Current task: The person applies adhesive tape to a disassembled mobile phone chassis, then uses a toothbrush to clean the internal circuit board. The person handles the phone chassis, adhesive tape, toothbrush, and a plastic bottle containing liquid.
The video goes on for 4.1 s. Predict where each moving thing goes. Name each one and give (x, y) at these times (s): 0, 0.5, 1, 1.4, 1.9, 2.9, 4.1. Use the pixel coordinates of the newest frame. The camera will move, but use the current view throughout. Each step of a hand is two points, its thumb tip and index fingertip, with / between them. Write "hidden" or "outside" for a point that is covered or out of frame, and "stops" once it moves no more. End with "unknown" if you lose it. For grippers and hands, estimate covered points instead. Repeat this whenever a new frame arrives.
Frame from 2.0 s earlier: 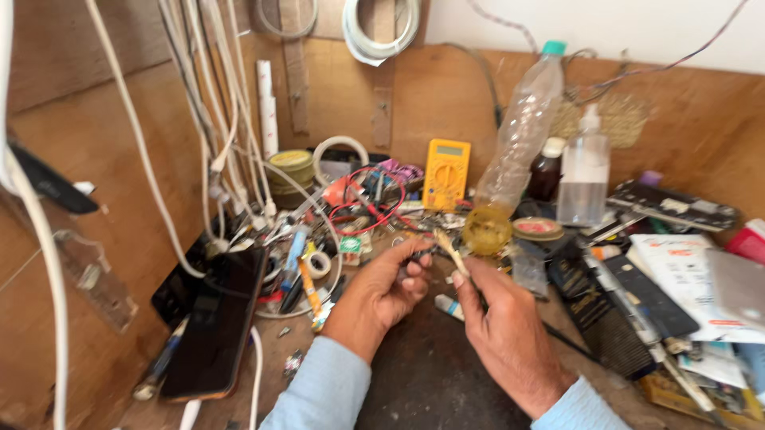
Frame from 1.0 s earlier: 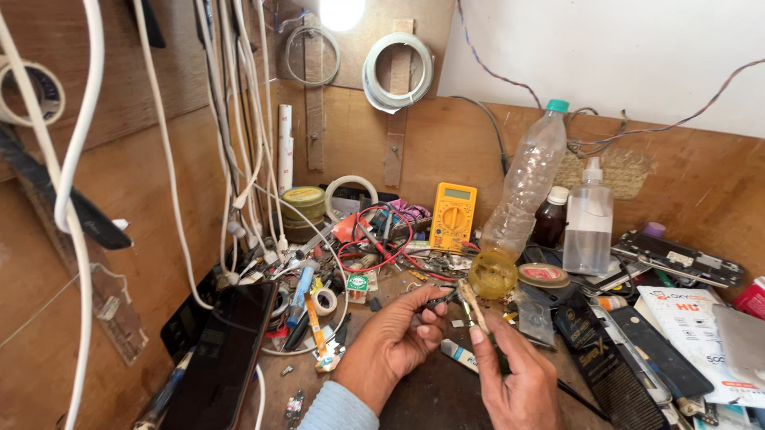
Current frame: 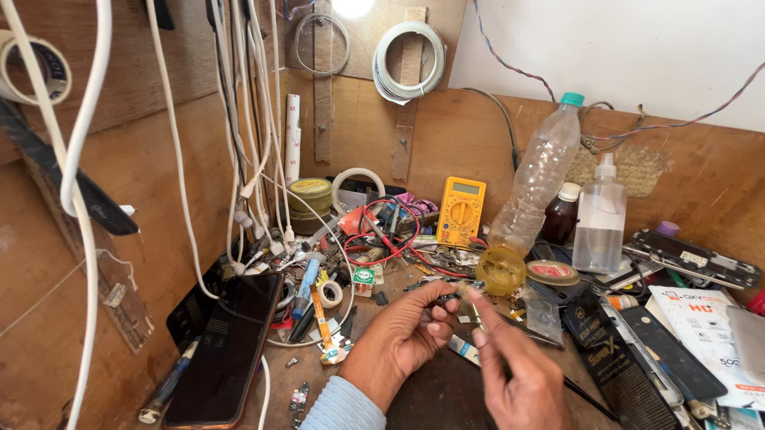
phone circuit board: (445, 296) (444, 296) (446, 294) (444, 294) (444, 290) (439, 282) (434, 272)
worn toothbrush: (477, 317) (477, 317) (476, 319) (472, 322) (497, 317) (490, 316) (497, 330)
left hand: (450, 286)/(447, 289) (449, 286)/(446, 290) (449, 286)/(445, 292) (448, 285)/(446, 292) (449, 287)/(444, 291) (449, 286)/(445, 291) (460, 312)/(466, 307)

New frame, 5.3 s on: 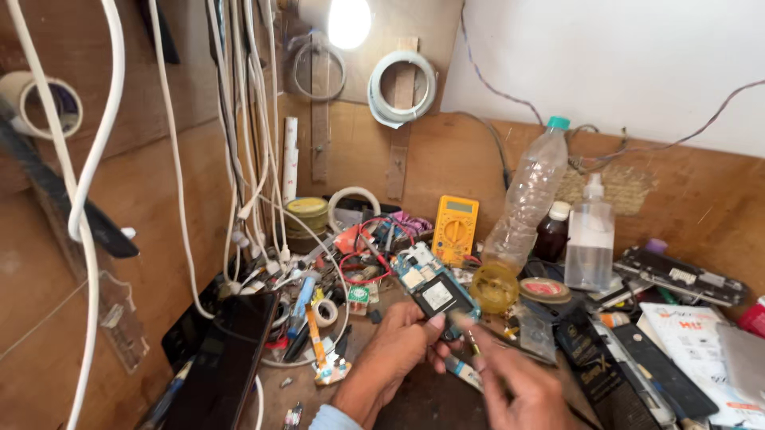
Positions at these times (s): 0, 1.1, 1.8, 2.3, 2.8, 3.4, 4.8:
phone circuit board: (434, 288) (452, 307) (468, 319) (471, 327) (423, 298) (414, 292) (426, 296)
worn toothbrush: (477, 349) (515, 331) (505, 282) (531, 271) (527, 303) (469, 322) (491, 322)
left hand: (447, 316)/(457, 327) (472, 348)/(474, 343) (477, 370)/(477, 356) (475, 376)/(471, 368) (447, 325)/(450, 326) (423, 303)/(425, 308) (428, 302)/(429, 306)
right hand: (484, 358)/(474, 319) (500, 341)/(496, 339) (478, 288)/(487, 284) (510, 276)/(512, 284) (531, 305)/(518, 302) (473, 333)/(472, 297) (488, 326)/(489, 295)

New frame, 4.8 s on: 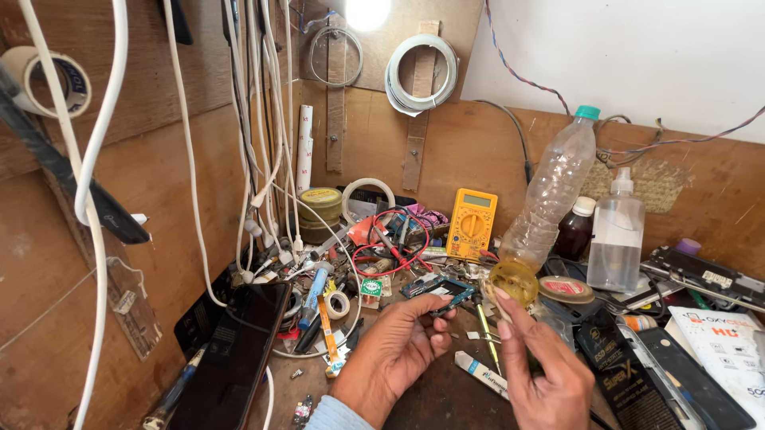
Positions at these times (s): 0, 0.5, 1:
phone circuit board: (440, 290) (435, 294) (430, 304)
worn toothbrush: (507, 320) (485, 322) (472, 328)
right hand: (504, 324)/(506, 292) (485, 336)/(481, 302) (481, 336)/(477, 301)

